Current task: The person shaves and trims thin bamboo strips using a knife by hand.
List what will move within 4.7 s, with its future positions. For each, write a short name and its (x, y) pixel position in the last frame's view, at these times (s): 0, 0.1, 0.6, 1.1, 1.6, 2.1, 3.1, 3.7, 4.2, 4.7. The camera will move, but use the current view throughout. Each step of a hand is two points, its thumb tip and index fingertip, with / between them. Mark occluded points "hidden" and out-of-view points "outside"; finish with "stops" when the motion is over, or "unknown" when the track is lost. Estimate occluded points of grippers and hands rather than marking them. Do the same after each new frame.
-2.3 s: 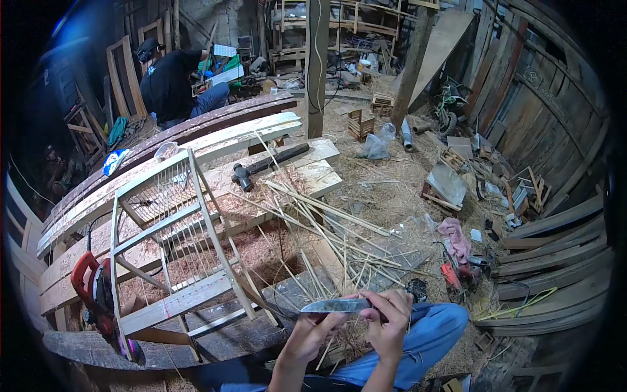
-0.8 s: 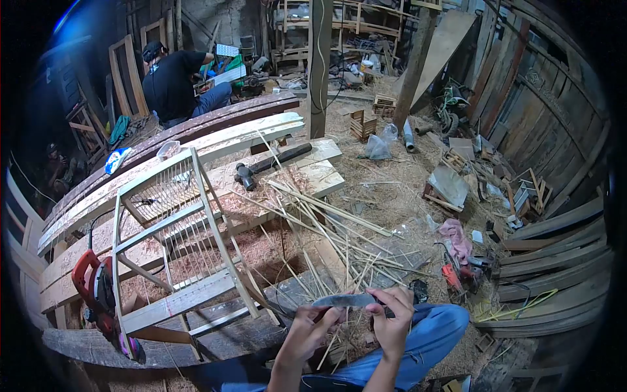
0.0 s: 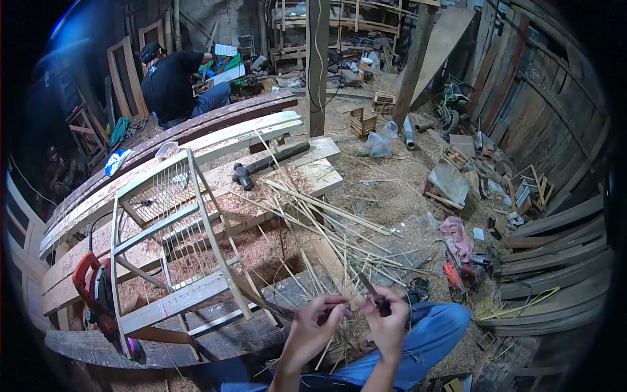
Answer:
knife with dark handle: (371, 291) (379, 296) (370, 305) (402, 284) (391, 279) (385, 290) (369, 289) (341, 305) (348, 310) (388, 285)
thin bamboo strip: (345, 279) (338, 310) (300, 332) (292, 327) (284, 298) (335, 305) (365, 226) (376, 233) (377, 247) (379, 249)
left hand: (341, 306)/(343, 297) (349, 309)/(350, 300) (349, 311)/(350, 302) (369, 335)/(374, 333) (350, 309)/(349, 301) (356, 308)/(353, 287) (342, 297)/(344, 294) (342, 304)/(346, 302) (343, 308)/(347, 307) (341, 308)/(342, 309)
right hand: (365, 296)/(371, 289) (362, 297)/(366, 292) (375, 302)/(378, 291) (386, 293)/(388, 293) (377, 291)/(379, 292) (378, 297)/(381, 296) (367, 304)/(370, 296) (353, 308)/(364, 302) (360, 308)/(374, 303) (395, 290)/(406, 292)

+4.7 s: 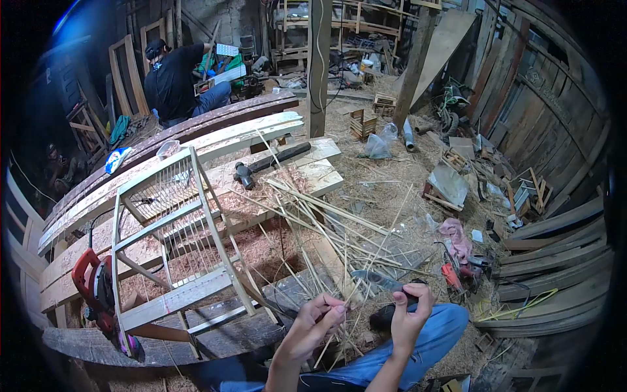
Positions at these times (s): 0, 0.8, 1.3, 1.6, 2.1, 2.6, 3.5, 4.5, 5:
knife with dark handle: (388, 283) (379, 282) (333, 308) (338, 319) (379, 291) (349, 305) (335, 322) (351, 293) (334, 297)
thin bamboo strip: (380, 247) (356, 227) (380, 232) (389, 244) (356, 290) (376, 226) (392, 259) (356, 283) (370, 237)
left hand: (342, 305)/(343, 307) (329, 297)/(328, 297) (330, 306)/(332, 301) (330, 314)/(334, 310) (331, 314)/(333, 317) (332, 306)/(334, 301) (339, 320)/(338, 313) (329, 300)/(334, 298) (322, 302)/(326, 290)
right hand: (395, 288)/(406, 290) (388, 288)/(396, 290) (342, 310)/(356, 303) (346, 317)/(361, 309) (382, 297)/(395, 295) (355, 307)/(369, 299) (343, 322)/(365, 308) (356, 296)/(377, 292) (342, 300)/(361, 296)

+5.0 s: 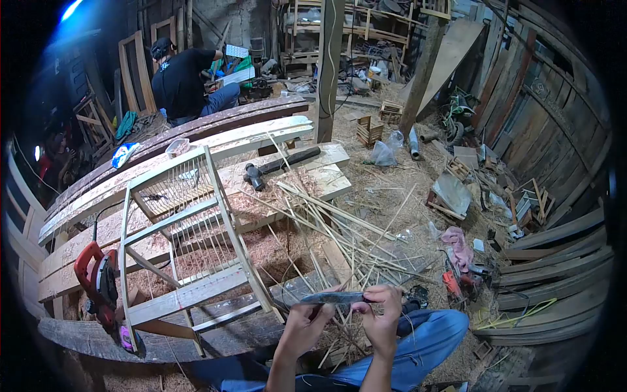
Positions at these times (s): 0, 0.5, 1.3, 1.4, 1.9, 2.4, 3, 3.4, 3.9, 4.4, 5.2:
knife with dark handle: (343, 297) (368, 292) (337, 296) (340, 296) (361, 292) (376, 285) (361, 291) (374, 291) (349, 296) (347, 302) (381, 295)
thin bamboo strip: (380, 240) (355, 241) (387, 253) (386, 253) (368, 276) (362, 276) (356, 267) (355, 247) (372, 264) (371, 265) (366, 280)
left hand: (332, 302)/(336, 290) (322, 293)/(327, 281) (339, 304)/(338, 301) (339, 304)/(338, 298) (340, 305)/(341, 300) (336, 303)/(336, 301) (339, 296)/(342, 289) (335, 293)/(338, 284) (338, 300)/(341, 295) (343, 305)/(345, 301) (346, 317)/(349, 310)
right hand: (351, 300)/(370, 297) (375, 298)/(393, 295) (348, 300)/(362, 296) (351, 300)/(365, 295) (369, 296)/(384, 293) (384, 289)/(396, 289) (370, 294)/(382, 292) (379, 295)/(393, 293) (354, 301)/(370, 297) (353, 306)/(370, 300) (387, 298)/(400, 300)

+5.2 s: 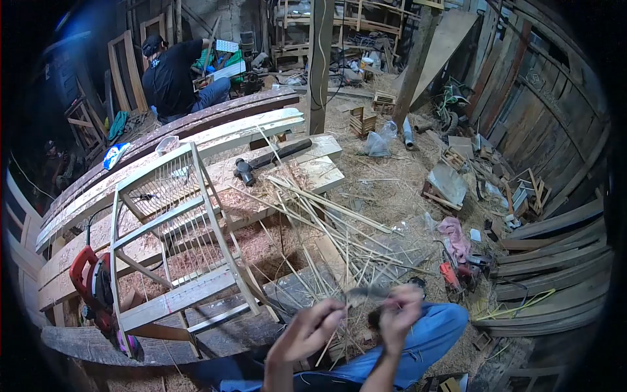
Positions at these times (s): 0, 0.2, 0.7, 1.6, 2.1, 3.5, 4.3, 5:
knife with dark handle: (377, 292) (410, 287) (334, 306) (377, 289) (331, 309) (370, 289) (388, 277) (410, 263)
thin bamboo strip: (361, 277) (346, 274) (364, 270) (367, 251) (379, 268) (359, 253) (360, 286) (360, 267)
left hand: (341, 316)/(344, 308) (330, 299)/(334, 298) (339, 303)/(342, 297) (331, 299)/(336, 289) (340, 305)/(340, 299) (326, 298)/(327, 288) (337, 312)/(340, 307) (328, 300)/(329, 298)
right hand: (383, 294)/(396, 296) (413, 293)/(419, 293) (341, 310)/(361, 302) (380, 293)/(390, 290) (335, 311)/(354, 302) (370, 292)/(387, 291) (388, 285)/(398, 288) (407, 277)/(409, 284)

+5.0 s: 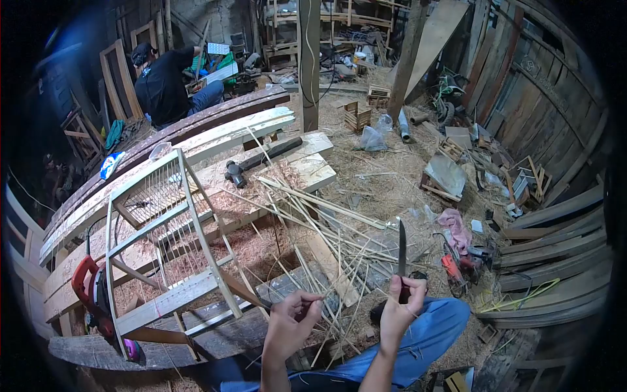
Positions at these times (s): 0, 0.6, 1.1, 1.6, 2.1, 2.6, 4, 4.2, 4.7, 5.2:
knife with dark handle: (403, 261) (366, 269) (322, 300) (397, 261) (351, 276) (324, 298) (368, 281) (350, 296) (327, 308) (323, 313)
thin bamboo strip: (349, 267) (347, 267) (353, 265) (336, 274) (344, 254) (352, 267) (349, 260) (353, 259) (368, 267) (368, 272)
left hand: (317, 301)/(319, 299) (319, 297)/(322, 295) (319, 300)/(319, 298) (314, 300)/(316, 298) (319, 292)/(320, 288) (319, 299)/(321, 298) (318, 300)/(327, 292) (319, 298)/(327, 292) (325, 308)/(330, 297) (317, 314)/(326, 300)
right hand: (399, 275)/(402, 283) (369, 284)/(370, 288) (329, 310)/(344, 305) (390, 275)/(396, 283) (354, 286)/(363, 280) (331, 304)/(346, 295) (366, 292)/(380, 288) (353, 303)/(367, 295) (333, 314)/(349, 302) (329, 319)/(347, 305)

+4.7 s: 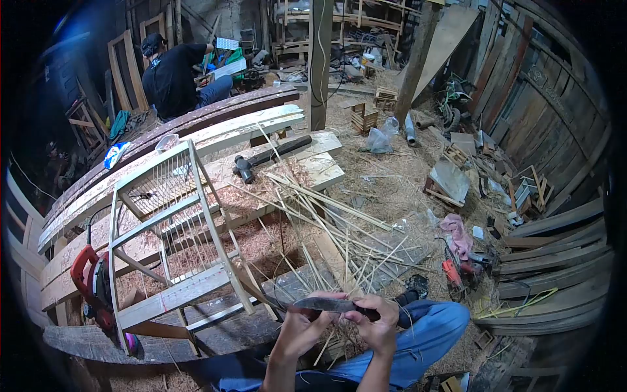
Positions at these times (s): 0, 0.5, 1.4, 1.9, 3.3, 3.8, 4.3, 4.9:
knife with dark handle: (336, 306) (332, 311) (400, 280) (332, 307) (349, 302) (330, 311) (337, 307) (386, 290)
thin bamboo strip: (378, 267) (378, 272) (351, 273) (377, 269) (368, 265) (380, 276) (373, 275) (360, 265)
left hand: (335, 306)/(340, 295) (328, 312)/(336, 297) (312, 304)/(319, 295) (331, 305)/(341, 296) (327, 302)/(331, 287) (330, 310)/(339, 297) (325, 312)/(334, 296) (319, 301)/(325, 287)
right hand: (342, 312)/(358, 300) (338, 317)/(356, 304) (396, 290)/(406, 290) (338, 315)/(355, 303) (351, 309)/(367, 299) (336, 317)/(355, 305) (341, 315)/(361, 301) (384, 298)/(399, 294)

